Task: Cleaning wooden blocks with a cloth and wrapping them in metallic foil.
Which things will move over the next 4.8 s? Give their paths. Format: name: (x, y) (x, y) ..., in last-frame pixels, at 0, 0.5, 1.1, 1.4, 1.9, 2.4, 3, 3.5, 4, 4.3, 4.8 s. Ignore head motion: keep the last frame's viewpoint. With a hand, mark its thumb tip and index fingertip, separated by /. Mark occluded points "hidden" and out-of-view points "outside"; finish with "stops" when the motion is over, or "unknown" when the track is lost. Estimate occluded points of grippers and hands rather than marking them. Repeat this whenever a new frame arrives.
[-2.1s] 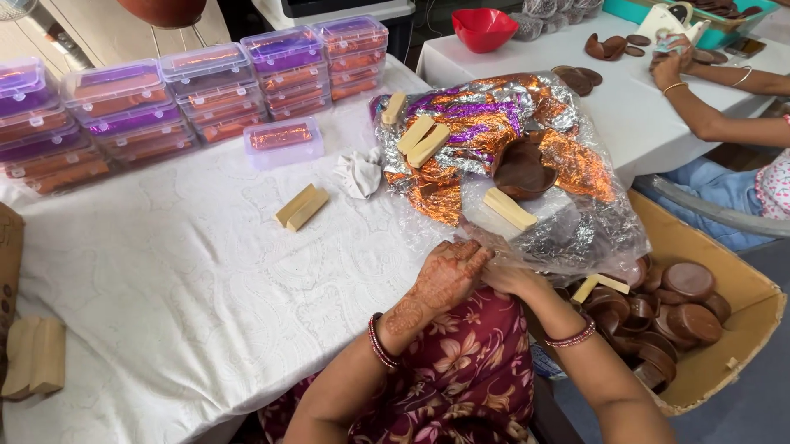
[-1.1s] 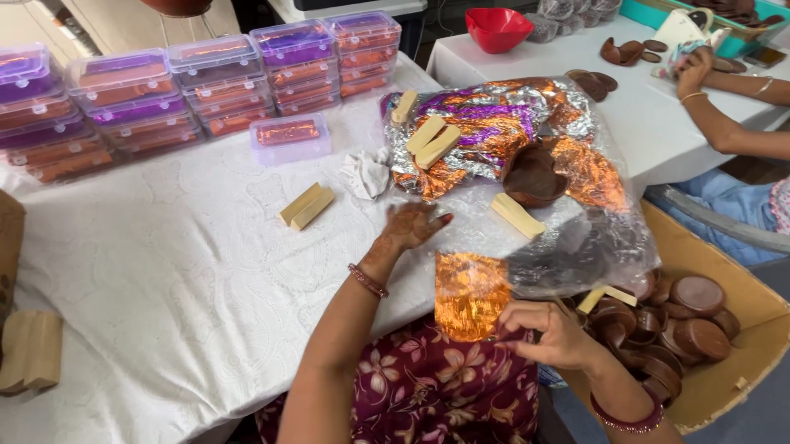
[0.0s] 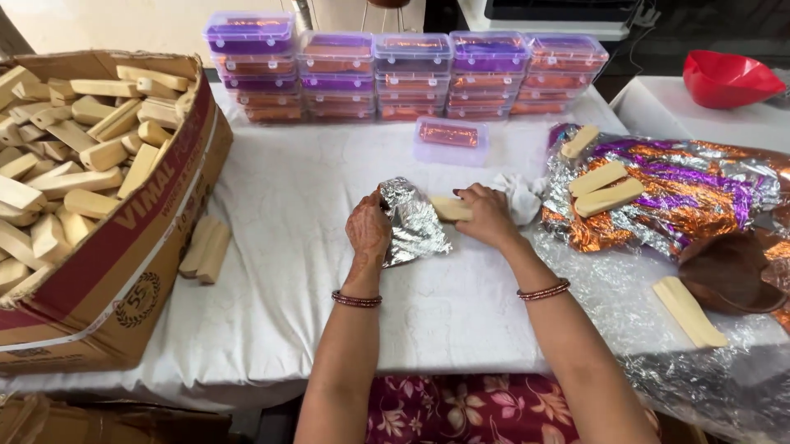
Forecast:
orange and silver foil sheet: (413, 222) (416, 212) (414, 201) (418, 203) (416, 204) (409, 208) (404, 207) (415, 203) (413, 207) (402, 207) (399, 205)
pair of wooden blocks: (452, 210) (427, 218) (425, 229) (425, 228) (423, 232) (419, 234) (411, 235) (415, 237) (426, 234) (427, 232) (413, 234)
left hand: (377, 205)/(377, 201) (389, 219)/(399, 196) (408, 213)/(401, 192) (410, 267)/(398, 191) (401, 218)/(391, 192) (387, 191)/(384, 182) (381, 198)/(382, 185) (380, 195)/(382, 182) (380, 186)/(377, 173) (375, 177)/(370, 165) (382, 190)/(375, 184)
right hand: (457, 228)/(455, 191) (439, 229)/(436, 198) (437, 245)/(428, 216) (436, 245)/(426, 217) (433, 251)/(425, 219) (435, 249)/(424, 220) (402, 261)/(406, 221) (394, 267)/(395, 239) (389, 266)/(394, 228) (389, 270)/(394, 229) (400, 249)/(400, 215)

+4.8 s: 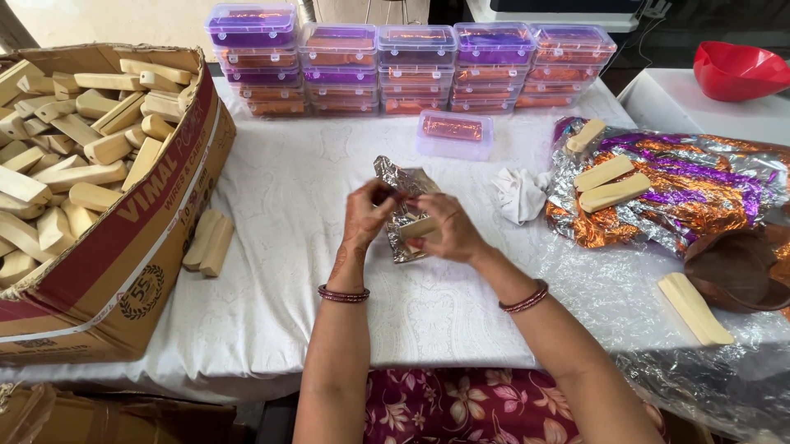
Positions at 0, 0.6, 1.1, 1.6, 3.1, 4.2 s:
pair of wooden blocks: (420, 231) (421, 227) (425, 221) (419, 216) (421, 223) (426, 215)
left hand: (389, 187)/(382, 180) (413, 246)/(407, 210) (411, 234)/(410, 207) (411, 231)/(405, 206) (408, 209)/(407, 203) (412, 234)/(415, 206)
right hand: (406, 245)/(407, 211) (428, 231)/(425, 218) (438, 241)/(431, 212) (436, 258)/(433, 230) (431, 210)/(436, 201) (432, 230)/(431, 211)

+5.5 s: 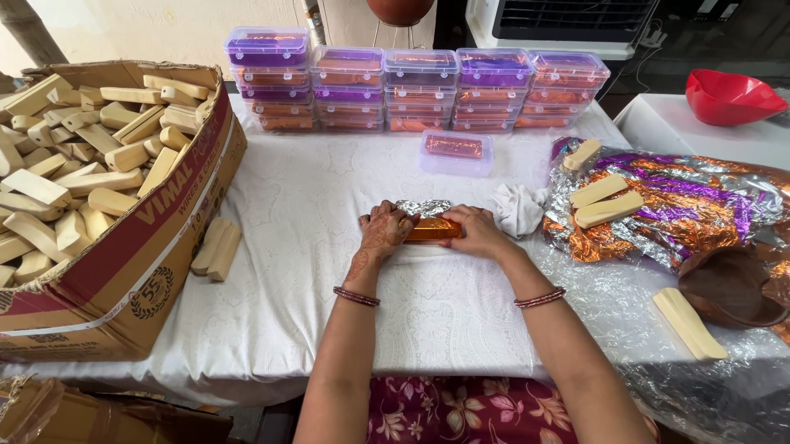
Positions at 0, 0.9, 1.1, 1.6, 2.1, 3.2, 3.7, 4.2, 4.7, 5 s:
orange and silver foil sheet: (428, 222) (429, 219) (432, 223) (428, 223) (433, 220) (423, 208) (416, 204) (420, 202) (420, 198) (428, 194)
pair of wooden blocks: (430, 229) (429, 224) (432, 227) (428, 223) (433, 221) (423, 208) (416, 204) (420, 202) (420, 198) (428, 194)
left hand: (417, 223)/(410, 217) (414, 231)/(408, 207) (416, 231)/(408, 214) (420, 215)/(405, 217) (427, 212)/(411, 206) (411, 215)/(408, 199) (411, 213)/(409, 193) (405, 206)/(414, 189) (413, 205)/(412, 190) (421, 191)/(424, 185)
right hand: (437, 245)/(439, 221) (439, 233)/(442, 215) (444, 237)/(443, 221) (442, 221)/(441, 212) (440, 213)/(439, 208) (440, 211)/(435, 195) (437, 216)/(425, 200) (436, 207)/(423, 197) (431, 204)/(425, 192) (443, 197)/(436, 189)

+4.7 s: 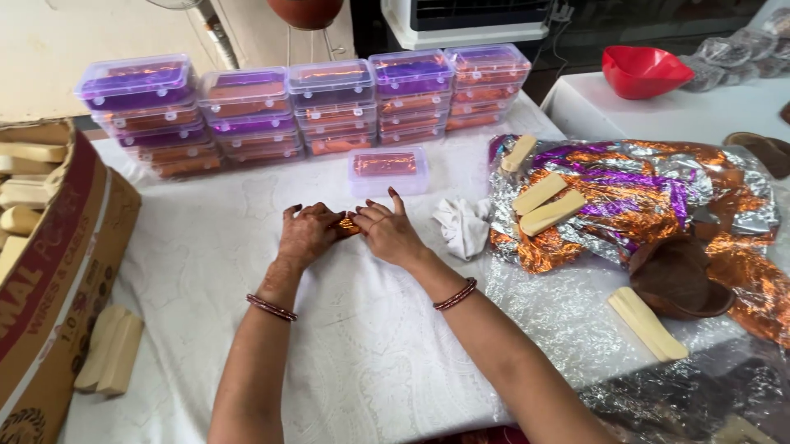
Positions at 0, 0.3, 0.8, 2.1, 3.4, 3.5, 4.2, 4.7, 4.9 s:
orange and silver foil sheet: (348, 224) (356, 219) (411, 167) (392, 159) (392, 166) hidden hidden hidden hidden
pair of wooden blocks: (348, 224) (356, 219) (411, 167) (392, 159) hidden hidden hidden hidden hidden
clear plastic lidded container: (388, 171) (388, 171) (388, 171) (388, 171) (387, 160) (387, 160) (389, 164) (358, 129) (331, 104)
left hand: (342, 232)/(339, 216) (349, 215)/(351, 208) (353, 160)/(339, 162) (355, 159)/(351, 138) (370, 160)/(370, 157) (375, 164)/(372, 166) (374, 159)/(353, 157) (342, 157)/(331, 146) (317, 165)/(320, 145)
right hand: (360, 229)/(352, 218) (371, 221)/(363, 213) (417, 182)/(428, 164) (417, 167)/(415, 156) (417, 175)/(421, 173) (417, 176)/(419, 164) (421, 169)/(414, 167) (390, 144)/(389, 139) (377, 118)/(368, 103)

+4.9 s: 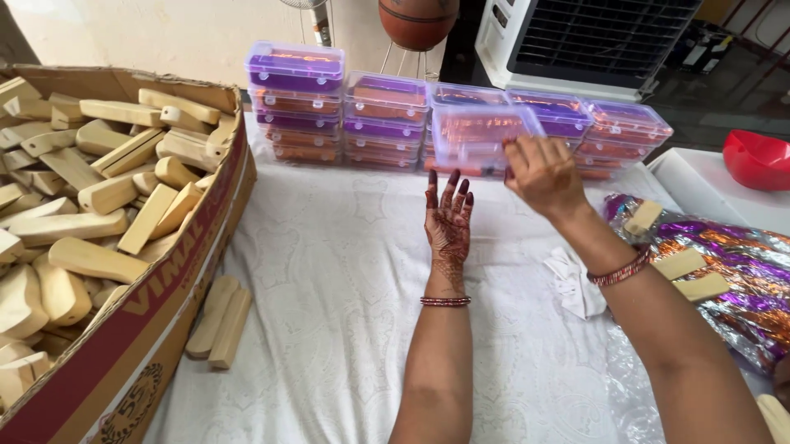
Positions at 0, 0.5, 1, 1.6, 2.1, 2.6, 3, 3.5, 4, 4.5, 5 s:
clear plastic lidded container: (484, 138) (399, 82) (377, 75) stops
white cloth: (573, 282) hidden hidden (436, 258) (455, 270) (457, 270) (459, 269) (460, 264) (473, 272) (503, 278) (512, 277)
light wooden block: hidden hidden hidden hidden hidden hidden hidden hidden (242, 208) (225, 267) (406, 240)
light wooden block: (231, 327) (231, 327) (231, 327) (231, 327) (231, 327) (231, 327) (231, 327) (231, 327) (231, 327) (254, 294) (426, 251)
left hand: (433, 191)/(433, 170) (423, 195)/(440, 176) (418, 198)/(432, 182) (391, 204)/(378, 195) (274, 168)/(267, 144) outside (80, 162)/(93, 133) (98, 171)/(95, 143) (219, 233)/(223, 187) (254, 306)/(237, 271) (401, 266)/(392, 224)
right hand: (510, 158)/(509, 142) (427, 110)/(422, 89) (430, 124)/(417, 99) (444, 261)/(426, 250) (440, 294)/(433, 273) (454, 298)/(448, 276) (455, 298)/(449, 277) (456, 299)/(451, 279) (460, 297)/(456, 277) (471, 286)/(467, 268) (486, 265)/(480, 253)

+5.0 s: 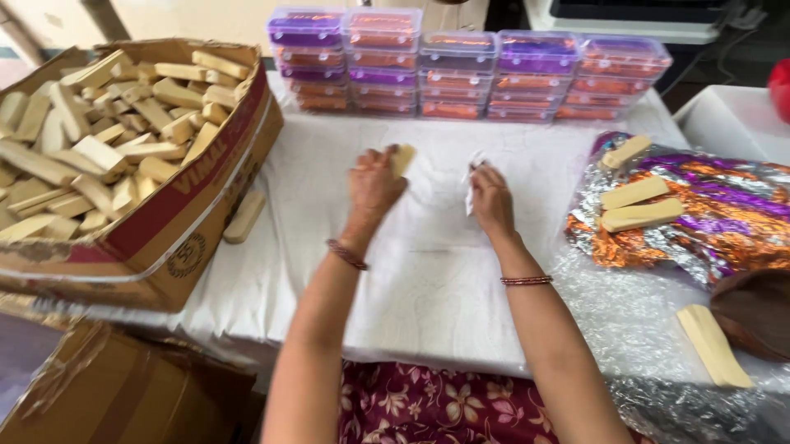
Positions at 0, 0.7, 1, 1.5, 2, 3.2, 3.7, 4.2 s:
white cloth: (474, 183) (494, 166) (441, 184) (465, 182) (453, 180) (424, 208) (426, 201) (427, 186)
light wooden block: (400, 160) (457, 192) (442, 169) (451, 193) hidden (418, 174) (437, 175) (435, 170)
light wooden block: (405, 162) (460, 195) stops
left hand: (396, 182)/(389, 148) (458, 190)/(452, 174) (436, 175)/(440, 166) (427, 177)/(444, 171) (445, 188)/(454, 186) (400, 177)/(405, 159) (420, 173)/(429, 161) (415, 174)/(418, 160)
right hand: (472, 184)/(467, 176) (484, 176)/(493, 157) (443, 202)/(448, 173) (463, 183)/(470, 165) (447, 193)/(446, 175) (440, 224)/(434, 221) (430, 211)/(423, 203) (422, 211)/(419, 208)

